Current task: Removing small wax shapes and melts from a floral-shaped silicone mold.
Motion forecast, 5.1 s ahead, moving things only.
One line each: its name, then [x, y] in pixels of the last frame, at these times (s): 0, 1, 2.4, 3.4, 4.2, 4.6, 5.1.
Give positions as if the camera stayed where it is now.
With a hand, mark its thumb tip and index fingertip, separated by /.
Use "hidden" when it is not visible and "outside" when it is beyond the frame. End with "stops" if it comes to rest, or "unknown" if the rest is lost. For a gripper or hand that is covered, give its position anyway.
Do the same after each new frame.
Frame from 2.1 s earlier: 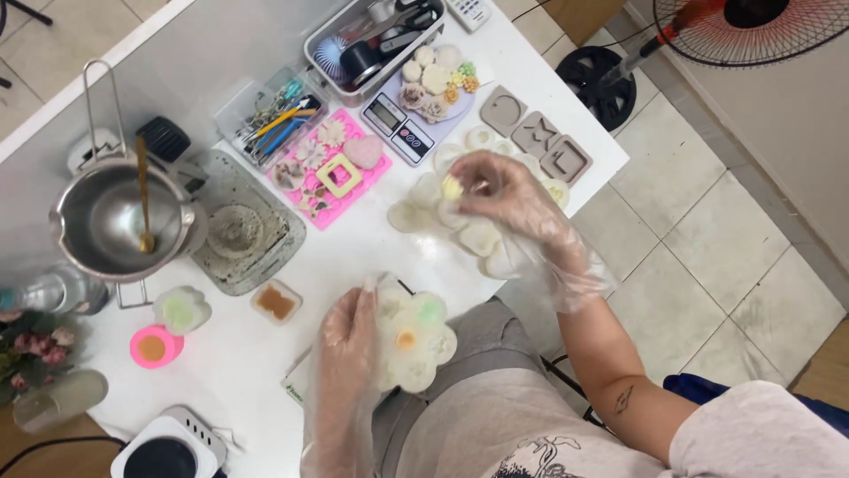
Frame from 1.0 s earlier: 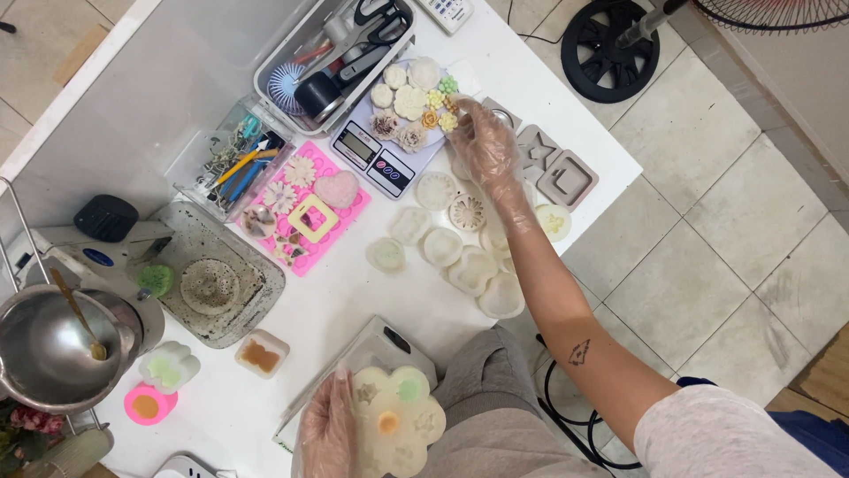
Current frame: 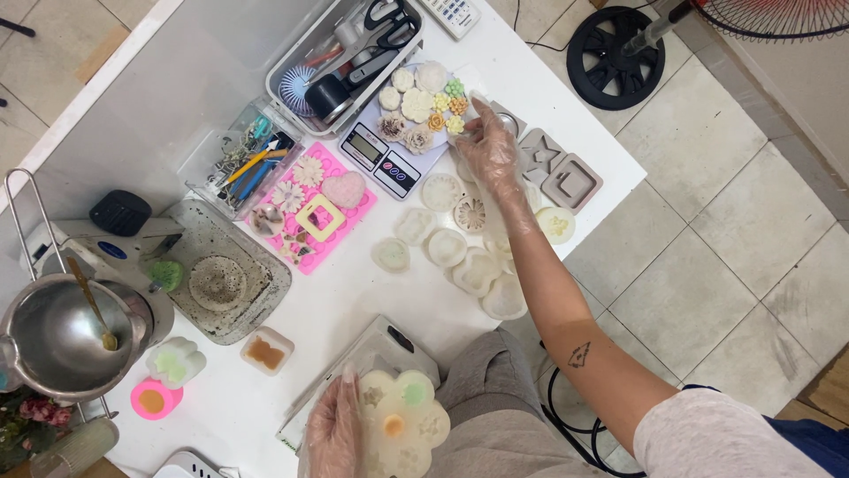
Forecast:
flower-shaped translucent silicone mold: [395, 425] [331, 373] outside outside outside outside outside
green wax succulent: [415, 393] [318, 333] outside [267, 472] outside outside outside
orange wax flower: [393, 425] [329, 370] outside outside outside outside outside
left hand: [349, 376]/[369, 378] [282, 375]/[301, 352] outside [221, 470]/[267, 439] [257, 472]/[278, 432] outside/[276, 464] outside
right hand: [454, 143]/[475, 98] [350, 333]/[347, 324] outside/[288, 460] outside/[283, 448] outside/[288, 462] outside/[294, 466] outside

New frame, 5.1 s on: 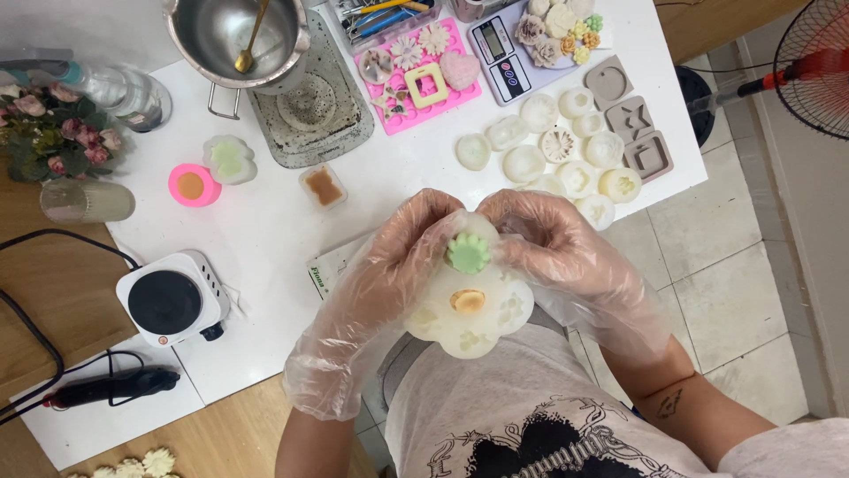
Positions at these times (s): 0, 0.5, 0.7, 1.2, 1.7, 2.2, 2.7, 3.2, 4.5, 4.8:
flower-shaped translucent silicone mold: [468, 295] [446, 263] [447, 254] [456, 234] [457, 228] [468, 233] [466, 235] [462, 240] [464, 199] [448, 220]
green wax succulent: [468, 252] [429, 221] [433, 218] [433, 237] [429, 235] [487, 221] [563, 93] [549, 87] [562, 77] [562, 77]
orange wax flower: [468, 300] [444, 261] [446, 255] [454, 250] [460, 245] [467, 241] [465, 236] [461, 240] [465, 200] [448, 226]
left hand: [453, 226]/[463, 231] [418, 196]/[437, 198] [415, 195]/[430, 192] [414, 193]/[428, 181] [402, 185]/[422, 181] [429, 183]/[439, 191] [425, 187]/[437, 199] [416, 195]/[426, 207] [427, 191]/[430, 194] [437, 211]/[420, 194]
right hand: [496, 254]/[474, 233] [453, 219]/[451, 202] [457, 217]/[472, 173] [440, 264]/[431, 220] [441, 260]/[434, 206] [486, 244]/[494, 201] [560, 108]/[569, 82] [545, 105]/[554, 71] [483, 186]/[470, 172] [459, 204]/[464, 179]

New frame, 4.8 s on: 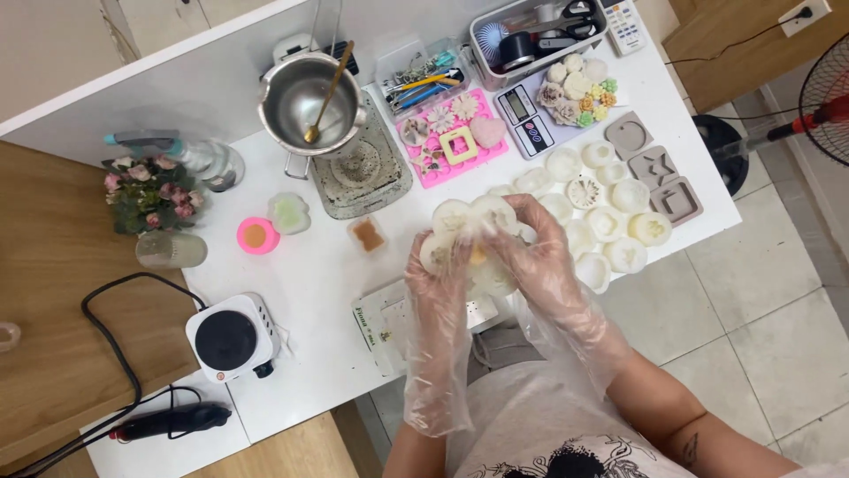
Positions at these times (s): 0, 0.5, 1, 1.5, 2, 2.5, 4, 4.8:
flower-shaped translucent silicone mold: [476, 247] [454, 255] [453, 249] [438, 246] [428, 253] [427, 262] [419, 240] [437, 238]
orange wax flower: [476, 252] [414, 290] [410, 283] [374, 288] [343, 322] [320, 351] [364, 278] [401, 275]
left hand: [467, 239]/[452, 225] [434, 245]/[435, 226] [417, 247]/[430, 239] [419, 235]/[424, 216] [406, 242]/[408, 219] [413, 268]/[409, 229] [399, 237]/[403, 230] [418, 234]/[430, 231]
right hand: [486, 233]/[490, 212] [467, 238]/[481, 211] [472, 228]/[469, 205] [457, 224]/[449, 192] [449, 238]/[454, 197] [439, 250]/[442, 200] [440, 256]/[429, 220] [444, 273]/[445, 234]

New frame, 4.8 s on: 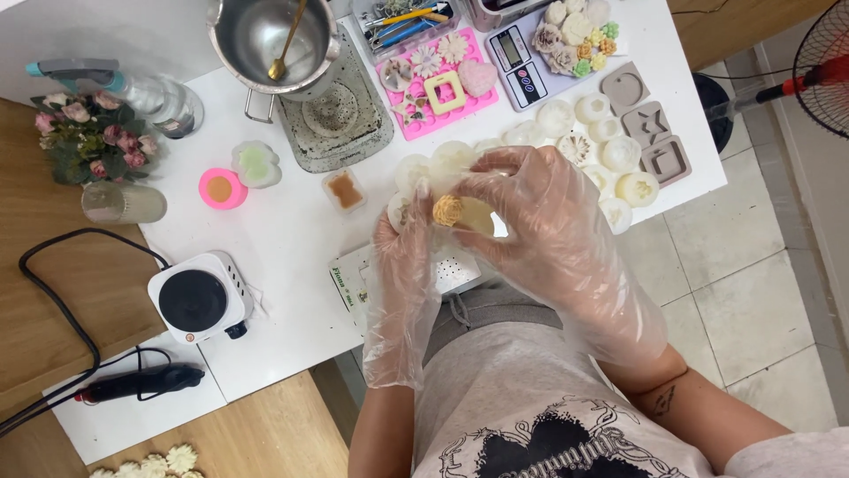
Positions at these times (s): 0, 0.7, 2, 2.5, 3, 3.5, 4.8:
flower-shaped translucent silicone mold: [440, 197] [469, 199] [420, 248] [416, 253] [413, 248] [420, 236] [366, 299]
orange wax flower: [447, 210] [508, 169] [581, 66] [581, 69] [594, 60] stops
left hand: [421, 190]/[432, 189] [463, 177]/[449, 182] [420, 221]/[410, 226] [416, 229]/[405, 233] [415, 220]/[402, 222] [377, 243]/[395, 226] [301, 283]/[347, 260]
right hand: [456, 230]/[462, 184] [512, 195]/[523, 148] [564, 69]/[579, 52] [561, 73]/[578, 51] [669, 50]/[678, 46] [799, 106]/[775, 99] [393, 294]/[392, 274]

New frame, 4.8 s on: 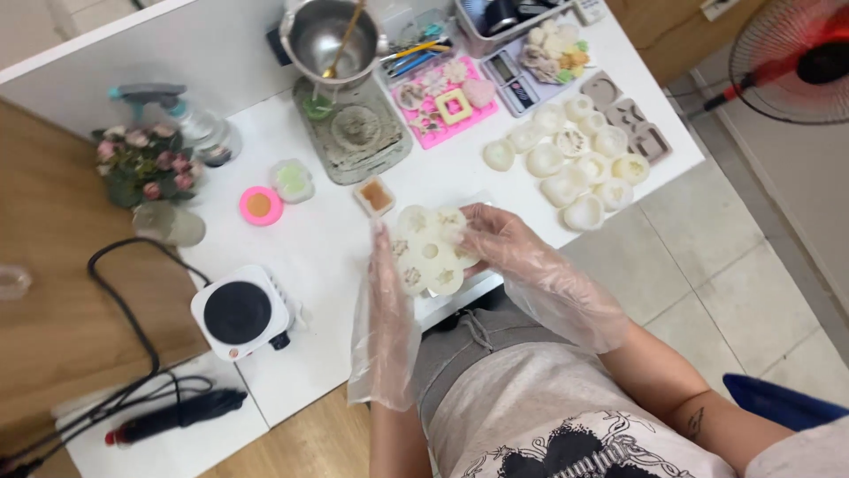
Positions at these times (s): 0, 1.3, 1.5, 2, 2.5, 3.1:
flower-shaped translucent silicone mold: [430, 250] [507, 199] stops
left hand: [377, 231]/[405, 222] [456, 174]/[455, 197] [463, 178]/[463, 199] [586, 183]/[563, 199] [648, 202]/[633, 220] [589, 269]/[571, 277]
right hand: [460, 230]/[451, 223] [527, 209]/[535, 178] [538, 214]/[535, 182] [569, 141]/[591, 104] [609, 130]/[628, 116] [519, 211]/[543, 162]

